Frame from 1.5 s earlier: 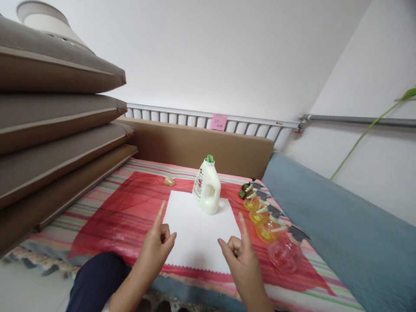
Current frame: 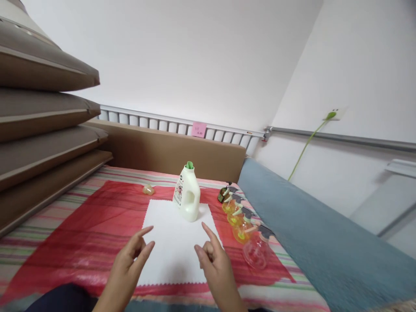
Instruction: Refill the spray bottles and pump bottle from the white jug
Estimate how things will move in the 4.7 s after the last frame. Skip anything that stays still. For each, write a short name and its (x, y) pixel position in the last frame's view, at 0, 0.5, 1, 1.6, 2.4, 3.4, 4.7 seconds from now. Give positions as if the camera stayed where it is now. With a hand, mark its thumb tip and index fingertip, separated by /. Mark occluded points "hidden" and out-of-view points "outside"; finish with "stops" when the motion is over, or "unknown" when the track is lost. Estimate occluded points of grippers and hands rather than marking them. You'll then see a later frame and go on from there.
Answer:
white detergent jug with green spout: (187, 192) (187, 192) (187, 192) (187, 192) (190, 187) (186, 185) (156, 222)
left hand: (152, 242)/(151, 226) (159, 243)/(152, 222) (150, 230)/(138, 196) (152, 229)/(147, 200) (208, 198)/(199, 194) (189, 199)/(185, 195) (148, 223)/(147, 209)
right hand: (199, 244)/(202, 224) (201, 246)/(213, 220) (213, 232)/(218, 205) (209, 229)/(217, 205) (210, 242)/(205, 236) (208, 250)/(202, 244) (198, 251)/(194, 242)

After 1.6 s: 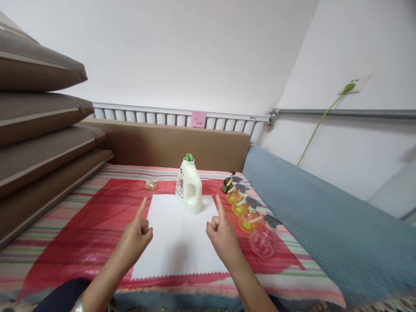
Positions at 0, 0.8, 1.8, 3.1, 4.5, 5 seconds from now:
white detergent jug with green spout: (189, 184) (193, 180) (187, 178) (158, 218) (161, 214) (161, 214)
left hand: (150, 226)/(144, 197) (209, 190)/(200, 186) (186, 193)/(184, 189) (149, 219)/(147, 205) (139, 240)/(139, 222) (157, 257)/(160, 239)
right hand: (209, 222)/(218, 197) (213, 234)/(208, 229) (212, 242)/(206, 236) (200, 245)/(196, 235) unknown

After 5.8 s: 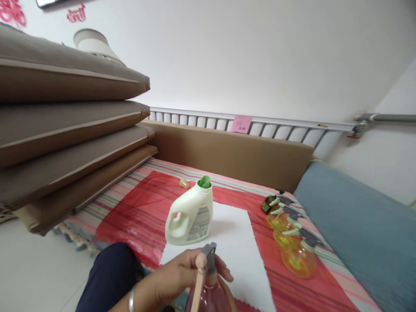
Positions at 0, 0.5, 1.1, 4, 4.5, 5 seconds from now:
white detergent jug with green spout: (192, 213) (192, 213) (192, 213) (192, 213) (199, 216) (201, 220)
clear pink spray bottle: (210, 299) (203, 296) (202, 300) hidden (247, 291) (297, 246)
grey spray head with peach trigger and tube: (207, 259) (209, 244) (204, 243) hidden (162, 209) (162, 209)
left hand: (215, 283)/(224, 275) (207, 258)/(213, 245) (215, 268)/(218, 237) unknown
right hand: (203, 291)/(207, 257) (200, 308)/(213, 252) outside/(215, 259) unknown

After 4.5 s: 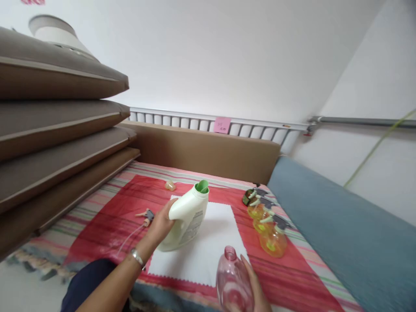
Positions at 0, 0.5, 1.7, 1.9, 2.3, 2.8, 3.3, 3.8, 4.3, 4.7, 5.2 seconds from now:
white detergent jug with green spout: (186, 218) (189, 221) (190, 223) (190, 222) (192, 222) (192, 222) (193, 222) (196, 223) stops
clear pink spray bottle: (233, 283) (267, 233) (254, 205) (253, 204) (255, 202) (254, 202) (252, 201) (253, 197) (248, 196) (249, 197) (251, 199)
left hand: (174, 217)/(179, 200) (176, 211)/(186, 200) (181, 211)/(192, 200) (181, 211)/(192, 200) (181, 210)/(193, 199) (183, 211)/(194, 200) (185, 211)/(195, 200) (188, 212)/(198, 203) (187, 212)/(196, 203) stops
right hand: (237, 289)/(244, 255) (264, 248)/(270, 214) (261, 212)/(241, 192) (261, 212)/(242, 192) (263, 211)/(241, 193) (262, 210)/(240, 193) (263, 201)/(238, 192) (254, 210)/(238, 200) (249, 207)/(236, 201) (250, 206)/(236, 203) (255, 210)/(237, 203)

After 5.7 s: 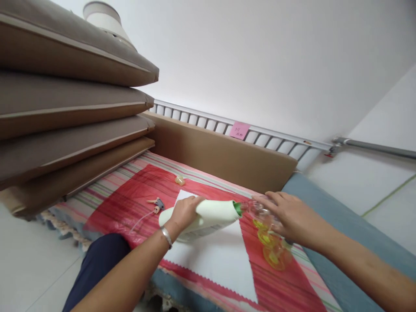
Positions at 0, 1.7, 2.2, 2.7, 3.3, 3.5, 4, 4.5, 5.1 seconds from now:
white detergent jug with green spout: (202, 218) (204, 205) stops
clear pink spray bottle: (266, 215) hidden hidden (211, 282) (196, 279) (195, 275) (201, 268) (205, 272) (207, 287)
grey spray head with peach trigger and tube: (158, 205) (158, 205) (159, 205) (161, 182) (165, 179) (169, 184) (187, 206) (186, 211) (187, 220)
left hand: (193, 209)/(203, 200) (174, 210)/(175, 200) (165, 206)/(162, 204) (165, 187)/(163, 189) (172, 188)/(172, 186) (176, 194)/(176, 192) (194, 220)/(194, 217) (196, 225)/(195, 215) (198, 237)/(199, 229)

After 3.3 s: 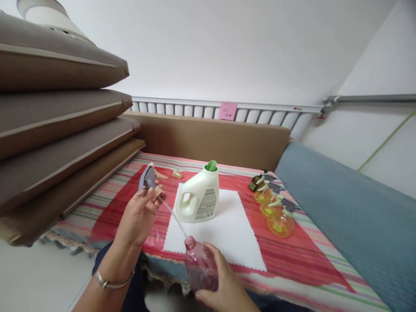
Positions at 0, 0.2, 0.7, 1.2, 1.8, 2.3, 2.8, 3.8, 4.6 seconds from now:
clear pink spray bottle: (201, 266) (199, 263) (200, 256) (203, 259) (206, 273) (211, 277) (197, 262) (201, 254) (202, 254)
grey spray head with peach trigger and tube: (149, 179) (153, 182) (178, 200) (181, 205) (184, 213) (181, 219) (166, 217) (162, 209) (166, 214)
left hand: (154, 186)/(155, 184) (160, 191)/(160, 189) (181, 213)/(183, 209) (186, 218)/(185, 207) (189, 228)/(192, 220) (191, 234)/(190, 226) (178, 227)/(176, 224) (168, 217)/(166, 217) (173, 221)/(172, 216)
right hand: (206, 297)/(204, 244) (203, 291)/(202, 240) (204, 281)/(204, 223) (204, 285)/(204, 229) (221, 288)/(200, 240) (211, 240)/(197, 242) (223, 261)/(203, 249) (206, 279)/(220, 240) (217, 278)/(218, 238)

